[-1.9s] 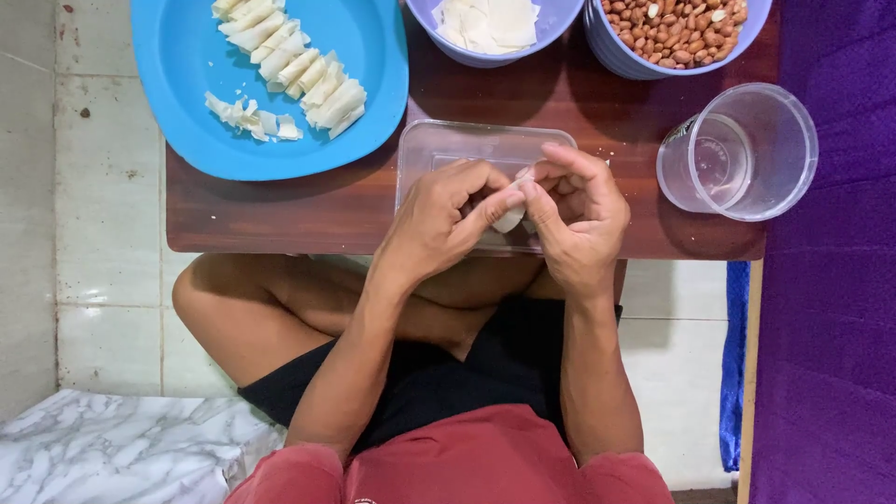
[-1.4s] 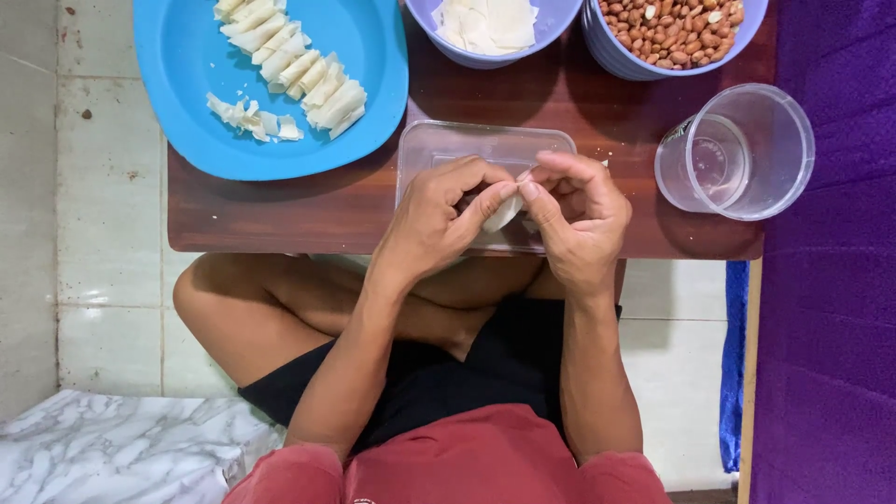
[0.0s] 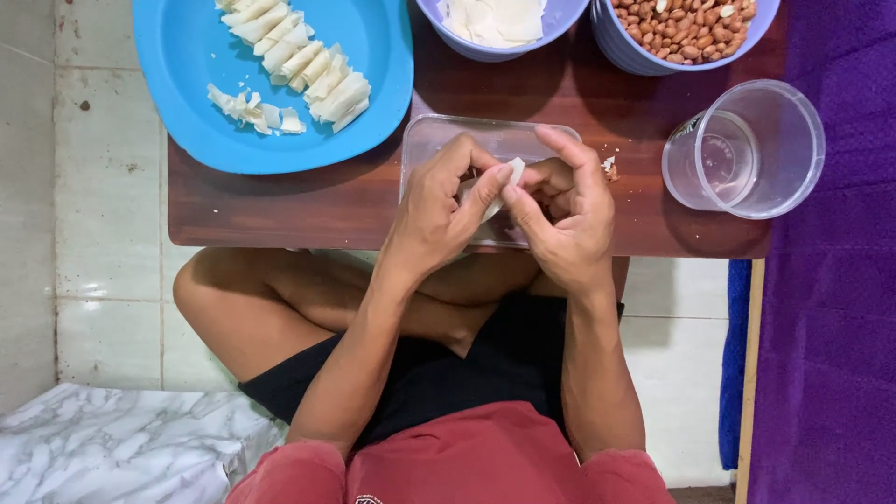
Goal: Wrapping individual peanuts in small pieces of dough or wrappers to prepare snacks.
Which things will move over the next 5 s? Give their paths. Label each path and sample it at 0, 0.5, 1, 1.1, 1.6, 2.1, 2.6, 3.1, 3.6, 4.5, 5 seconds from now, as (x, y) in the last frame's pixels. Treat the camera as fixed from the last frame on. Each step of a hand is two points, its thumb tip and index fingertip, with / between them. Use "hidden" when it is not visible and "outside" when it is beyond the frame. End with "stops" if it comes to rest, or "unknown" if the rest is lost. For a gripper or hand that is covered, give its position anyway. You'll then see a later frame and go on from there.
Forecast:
small white dough wrapper: (507, 182) (499, 180) (488, 163) (490, 162) (493, 162) (499, 195) (496, 189) (500, 192) (520, 176) (489, 181) (497, 180)
left hand: (508, 171)/(505, 182) (503, 169)/(495, 178) (491, 157)/(482, 182) (493, 157)/(484, 182) (515, 178)/(508, 185) (497, 160)/(503, 170) (496, 174)/(499, 162) (491, 165)/(491, 158) (466, 144)/(474, 150) (469, 144)/(486, 143) (474, 150)/(492, 157)
right hand: (508, 190)/(546, 126) (509, 189)/(539, 126) (482, 214)/(526, 128) (491, 204)/(533, 124) (523, 180)/(558, 127) (525, 196)/(552, 140) (525, 188)/(558, 139) (531, 188)/(565, 145) (551, 172)/(548, 156) (502, 199)/(493, 192) (521, 191)/(513, 183)

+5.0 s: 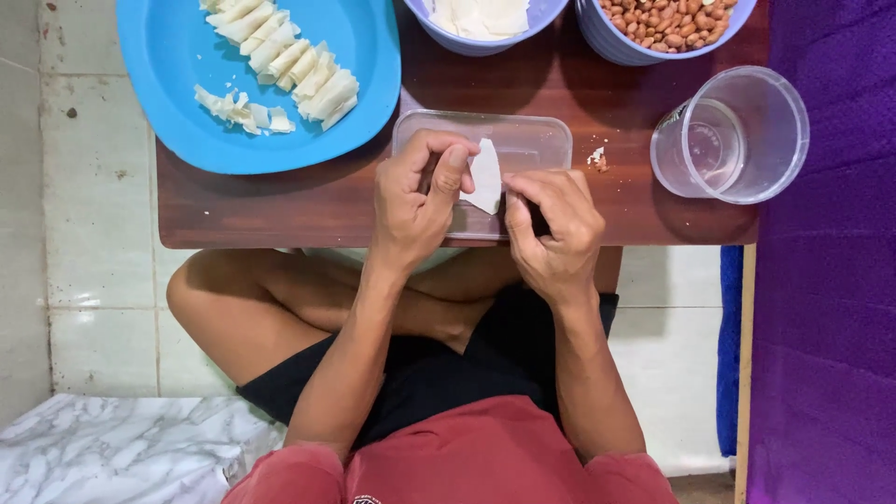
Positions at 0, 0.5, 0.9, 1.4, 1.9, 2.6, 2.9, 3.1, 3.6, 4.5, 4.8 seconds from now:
small white dough wrapper: (484, 176) (498, 199) stops
left hand: (460, 147)/(479, 153) (571, 95)/(581, 61) outside outside outside outside outside outside outside outside outside
right hand: (510, 187)/(501, 179) (662, 64)/(662, 35) (629, 9)/outside (620, 30)/outside outside (686, 33)/outside (687, 24)/outside (634, 33)/outside (672, 12)/(683, 5) (672, 15)/outside (690, 13)/outside

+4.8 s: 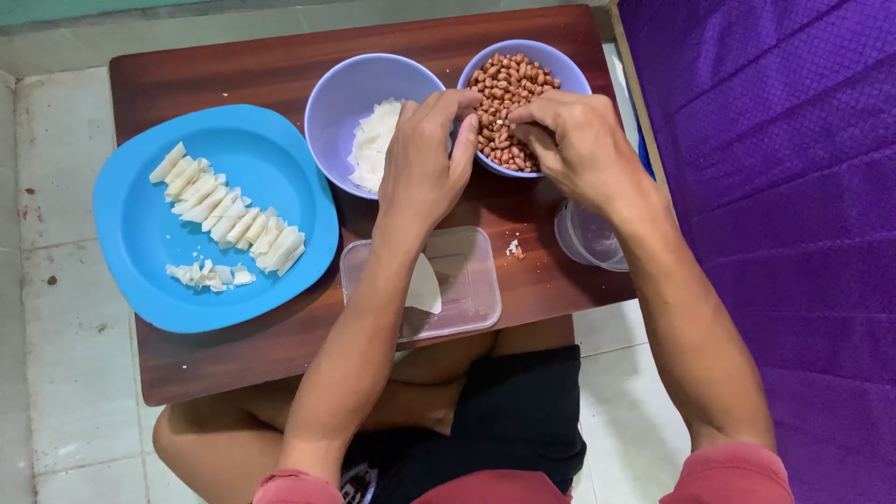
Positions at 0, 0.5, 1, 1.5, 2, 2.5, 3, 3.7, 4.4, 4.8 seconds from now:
small white dough wrapper: (424, 286) (424, 286) (424, 286) (414, 269) (414, 267) (410, 269) stops
left hand: (471, 122)/(474, 99) (484, 127)/(492, 107) (412, 299)/(413, 283) (412, 292)/(408, 292) (413, 289)/(405, 293) (417, 289)/(411, 291) (415, 288)/(409, 288) (412, 286)/(410, 283) stops
right hand: (526, 133)/(511, 117) (509, 235)/(488, 210) (442, 281)/(436, 275) (425, 287)/(421, 287) (425, 293)/(420, 293) (421, 287)/(418, 291) (420, 287)/(418, 286) (419, 280)/(417, 277) stops

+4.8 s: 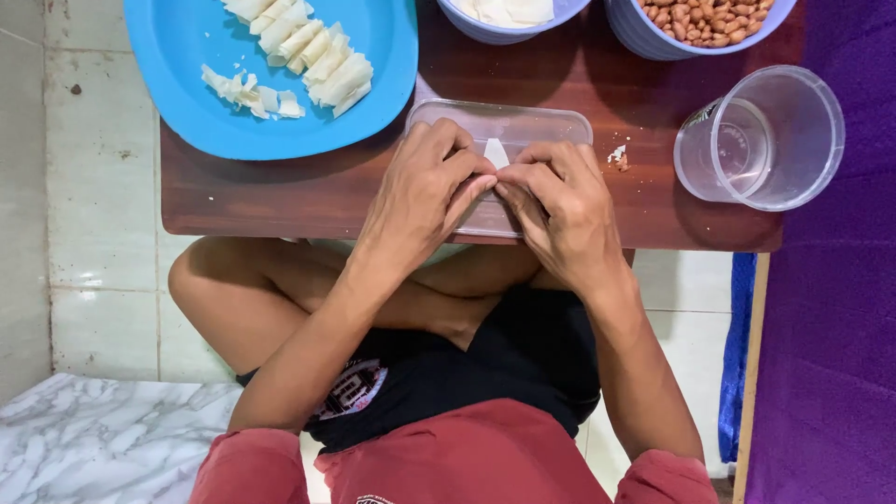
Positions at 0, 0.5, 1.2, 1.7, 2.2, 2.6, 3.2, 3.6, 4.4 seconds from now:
small white dough wrapper: (496, 155) (493, 165) (482, 166) (481, 168) (476, 175) (470, 186) (493, 188) (481, 184) (494, 162)
left hand: (499, 177)/(489, 178) (496, 177)/(497, 152) (481, 180)/(479, 175) (482, 178)/(481, 170) (485, 187)/(471, 177) (490, 204)/(469, 164) (491, 209)/(488, 170) (482, 193)/(488, 176) (504, 178)/(502, 167)
right hand: (498, 178)/(498, 175) (500, 173)/(500, 171) (495, 169)/(484, 170) (495, 170)/(494, 166) (489, 183)/(481, 178) (487, 189)/(463, 196) (500, 184)/(472, 201) (493, 178)/(479, 201) (515, 160)/(506, 159)

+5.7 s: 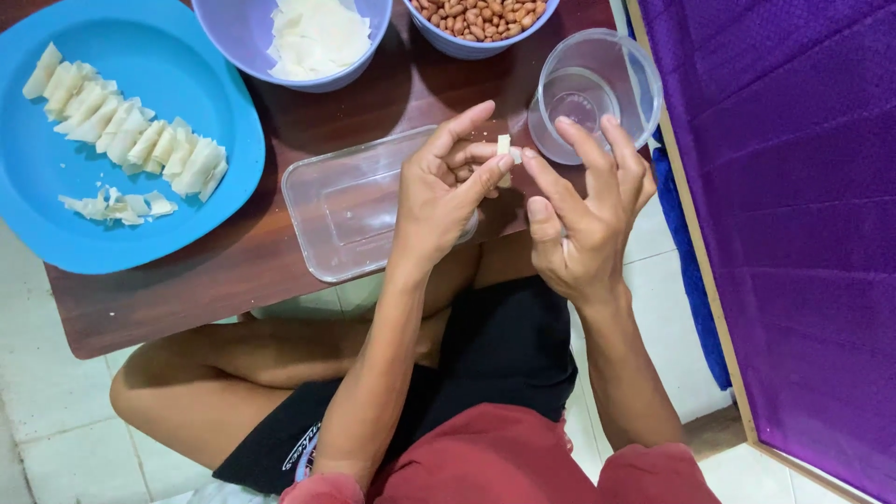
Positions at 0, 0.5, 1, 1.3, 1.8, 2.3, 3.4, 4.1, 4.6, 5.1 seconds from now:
small white dough wrapper: (505, 157) (507, 158) (508, 162) (509, 170) (505, 170) (508, 166) (510, 168) (504, 174) (412, 203) (152, 212)
left hand: (504, 166)/(491, 109) (508, 165)/(491, 110) (514, 171)/(493, 111) (527, 187)/(499, 115) (533, 191)/(511, 126) (533, 185)/(508, 123) (527, 180)/(513, 145) (482, 154)/(495, 146) (267, 258)/(276, 236) outside
right hand: (529, 193)/(520, 150) (520, 188)/(518, 146) (552, 181)/(550, 159) (534, 181)/(527, 159) (578, 166)/(562, 144) (521, 179)/(521, 159) (527, 184)/(518, 165) (500, 188)/(503, 179) (387, 218)/(387, 209) (90, 210)/(108, 217)

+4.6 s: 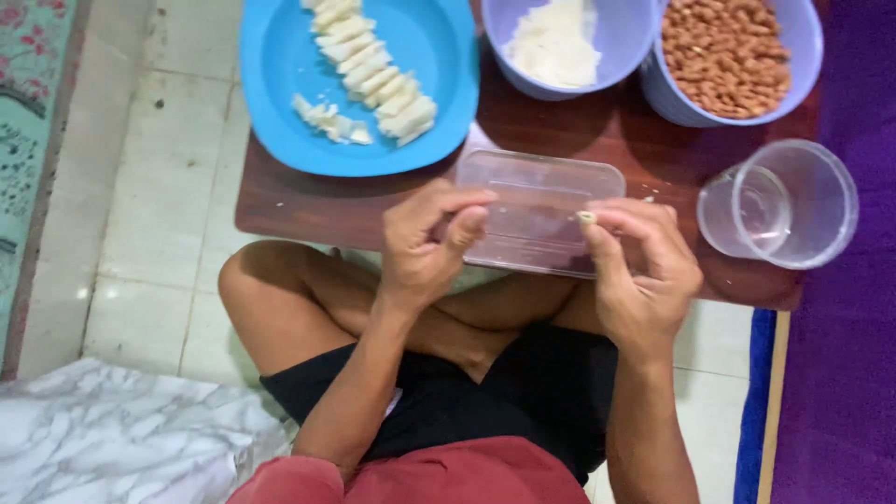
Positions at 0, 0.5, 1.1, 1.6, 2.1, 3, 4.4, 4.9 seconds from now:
small white dough wrapper: (587, 217) (368, 132) (337, 85) stops
left hand: (486, 212)/(496, 196) (266, 123)/(266, 96) (300, 106)/(283, 58) (291, 118)/(273, 77) (404, 170)/(409, 139) (482, 203)/(486, 182) (517, 227)/(486, 271) (510, 172)/(525, 159)
right hand: (584, 221)/(589, 214) (361, 112)/(366, 123) (345, 85)/(333, 83) (374, 95)/(354, 84) (505, 204)/(495, 194) (624, 231)/(622, 213) (620, 235)/(598, 259) (563, 213)/(576, 221)

